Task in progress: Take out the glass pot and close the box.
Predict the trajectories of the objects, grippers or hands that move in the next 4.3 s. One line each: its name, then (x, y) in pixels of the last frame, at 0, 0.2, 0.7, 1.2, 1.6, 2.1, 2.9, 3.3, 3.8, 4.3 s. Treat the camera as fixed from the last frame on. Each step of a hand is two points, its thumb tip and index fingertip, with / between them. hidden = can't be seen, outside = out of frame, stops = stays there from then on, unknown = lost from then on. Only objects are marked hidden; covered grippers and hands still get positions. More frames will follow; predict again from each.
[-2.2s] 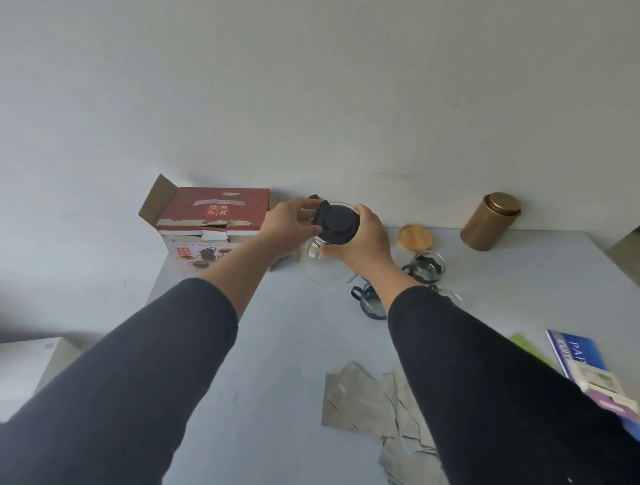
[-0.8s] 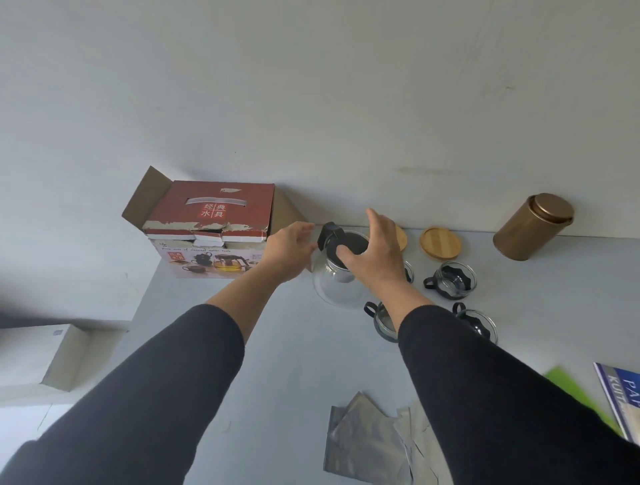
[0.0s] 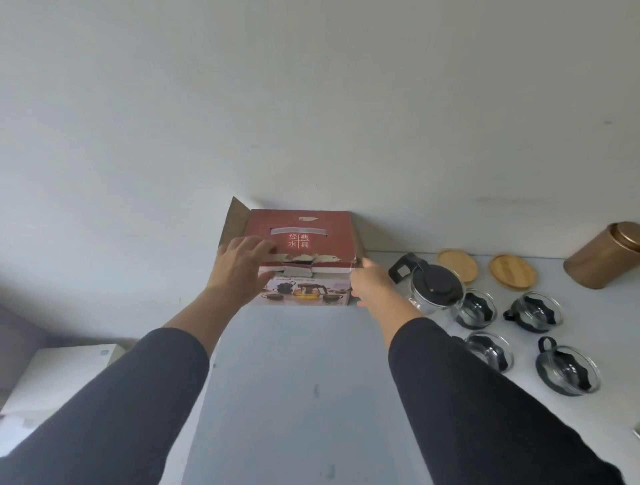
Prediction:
red cardboard box: (299, 255) (298, 255) (285, 248) (287, 242) (285, 242) (287, 258) stops
left hand: (272, 271)/(272, 244) (262, 268)/(266, 251) (252, 173)/(236, 164) (240, 165)/(216, 170) (255, 164)/(251, 191) (214, 183)/(233, 209) (269, 273)/(263, 261) (268, 278)/(265, 274) (270, 272)/(264, 275) (269, 272)/(266, 276)
right hand: (357, 273)/(351, 255) (352, 270)/(347, 256) (339, 264)/(337, 258) (334, 239)/(349, 246) (315, 238)/(319, 241) (342, 220)/(326, 238) (320, 248)/(324, 253) (321, 254)/(340, 249) (314, 261)/(317, 246) (309, 261)/(308, 249)

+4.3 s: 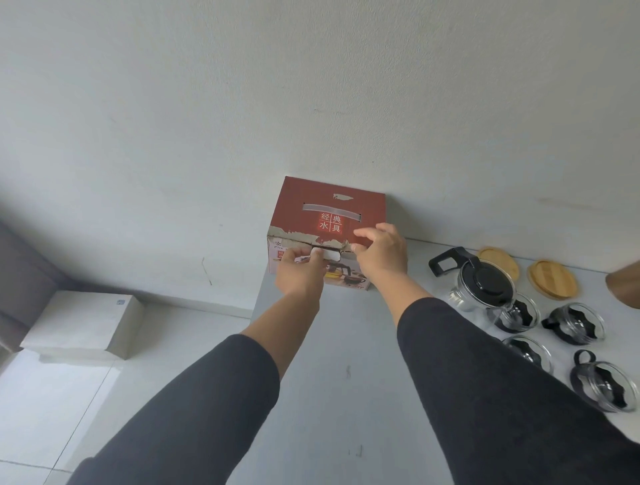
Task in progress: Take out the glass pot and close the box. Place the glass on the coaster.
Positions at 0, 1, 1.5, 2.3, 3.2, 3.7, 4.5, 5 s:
red cardboard box: (327, 232) (327, 230) (323, 225) (296, 223) stops
glass cup with black handle: (578, 324) (578, 324) (578, 324) (578, 324) (578, 324) (576, 317) (596, 318) (609, 319)
left hand: (316, 247)/(313, 251) (310, 237)/(262, 235) (316, 214)/(271, 224) (621, 308)/(557, 280) (581, 329)/(561, 299) (541, 324)/(527, 288) (546, 311)/(529, 285) (570, 288)/(539, 256)
right hand: (357, 241)/(356, 229) (356, 250)/(364, 222) (392, 228)/(413, 198) outside (611, 330)/(609, 303) (570, 330)/(575, 293) (589, 332)/(594, 300) (605, 335)/(604, 298)

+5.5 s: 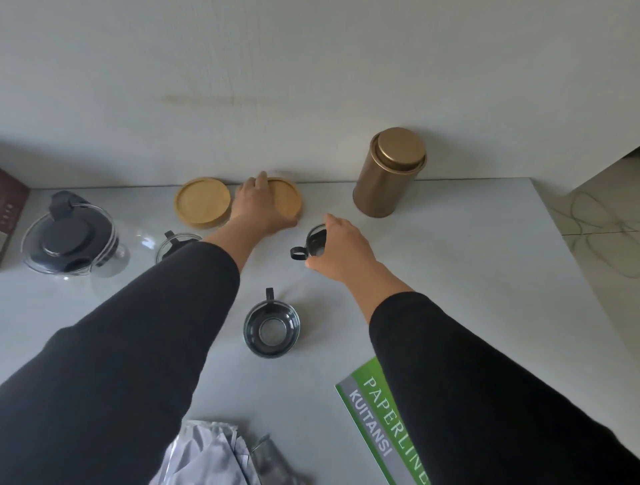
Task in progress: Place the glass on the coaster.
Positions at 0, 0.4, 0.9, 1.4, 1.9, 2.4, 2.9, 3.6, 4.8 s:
glass cup with black handle: (322, 243) (322, 246) (327, 241) (332, 236) (277, 253) (270, 255) (262, 260) stops
glass cup with black handle: (271, 328) (271, 328) (271, 328) (271, 328) (271, 328) (271, 328) (271, 328) (240, 309) (276, 197)
glass cup with black handle: (166, 327) (166, 327) (166, 327) (166, 327) (166, 327) (166, 327) (166, 327) (166, 327) (181, 320)
round bamboo coaster: (280, 199) (274, 246) (284, 260) (281, 264) (269, 280) stops
left hand: (297, 218)/(261, 170) (287, 272)/(259, 224) (299, 285)/(268, 233) (298, 282)/(253, 240) (301, 346)/(248, 286) (305, 345)/(247, 290) (254, 350)/(218, 288) (193, 340)/(182, 290) (214, 322)/(133, 303)
right hand: (308, 259)/(324, 223) (308, 259)/(329, 225) (317, 256)/(330, 221) (320, 249)/(341, 212) (259, 273)/(288, 228) (251, 277)/(279, 224) (259, 287)/(299, 246) (217, 332)/(247, 268) (259, 215)/(281, 174)

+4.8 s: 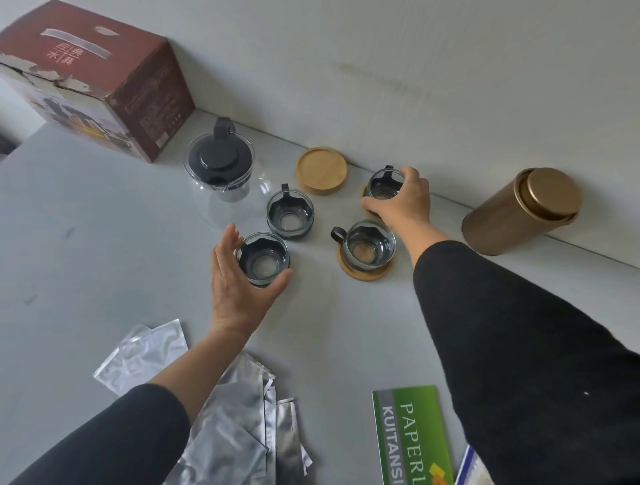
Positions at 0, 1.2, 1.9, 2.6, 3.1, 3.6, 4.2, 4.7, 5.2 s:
glass cup with black handle: (290, 213) (290, 213) (290, 213) (287, 212) (314, 213) (325, 296) stops
left hand: (288, 274)/(234, 227) (281, 282)/(241, 227) (291, 256)/(271, 218) (289, 273)/(232, 212) (288, 280)/(245, 218) (278, 283)/(247, 222) (280, 283)/(250, 226) (280, 285)/(245, 226) (274, 284)/(242, 225)
right hand: (364, 197)/(401, 167) (292, 182)/(326, 155) (295, 180)/(333, 152) (265, 225)/(294, 182) (293, 232)/(328, 175) (302, 320)/(332, 263) (305, 297)/(332, 252) (305, 188)/(341, 158) (298, 175)/(330, 149)

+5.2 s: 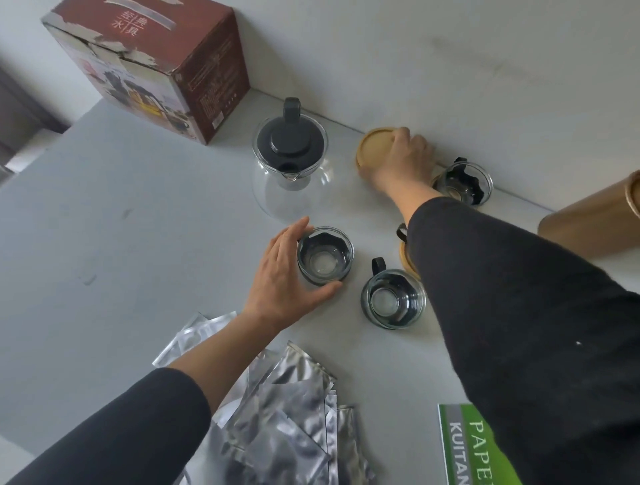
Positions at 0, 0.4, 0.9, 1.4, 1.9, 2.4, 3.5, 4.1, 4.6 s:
glass cup with black handle: (393, 298) (393, 298) (393, 298) (390, 299) (382, 298) (381, 295) (385, 225) (368, 199) (364, 205)
glass cup with black handle: (325, 256) (326, 258) (326, 257) (383, 202) (396, 152) (392, 151) stops
round bamboo coaster: (378, 150) (360, 204) (366, 220) stops
left hand: (337, 282)/(305, 217) (338, 283)/(309, 217) (338, 280)/(312, 213) (399, 228)/(371, 155) (410, 174)/(380, 116) (406, 169)/(378, 119) (334, 288)/(314, 254) (335, 287)/(315, 243) (335, 288)/(314, 243)
right hand: (361, 166)/(395, 139) (349, 229)/(371, 182) (367, 223)/(384, 185) (375, 295)/(397, 251) (373, 316)/(383, 262) (372, 315)/(378, 260) (372, 251)/(390, 190) (358, 218)/(377, 163) (356, 225)/(369, 174)

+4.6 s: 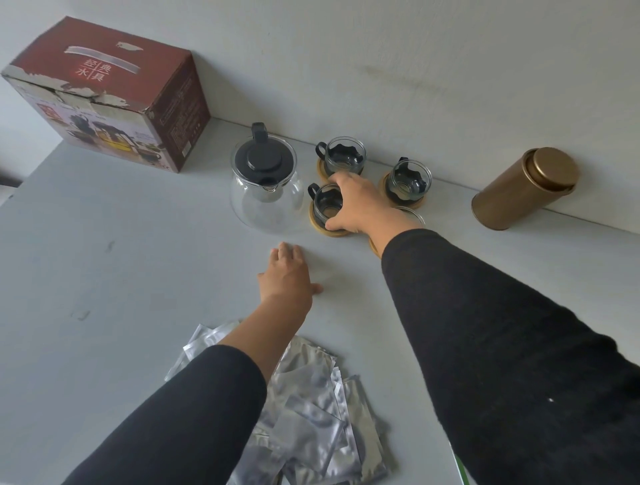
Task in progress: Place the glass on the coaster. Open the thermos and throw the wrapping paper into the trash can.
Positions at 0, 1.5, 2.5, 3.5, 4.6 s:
glass cup with black handle: (409, 217) (400, 227) stops
round bamboo coaster: (374, 246) (380, 241) (395, 239) stops
bronze canister lid: (553, 169) (553, 169) (553, 169) (540, 167) (598, 189)
left hand: (319, 281)/(293, 245) (351, 237)/(307, 219) (423, 275)/(394, 244) (551, 205)/(510, 168) (500, 239)/(478, 200)
right hand: (328, 223)/(332, 178) (377, 251)/(430, 221) (470, 251)/(521, 226) (528, 168)/(548, 153) (580, 187)/(618, 178)

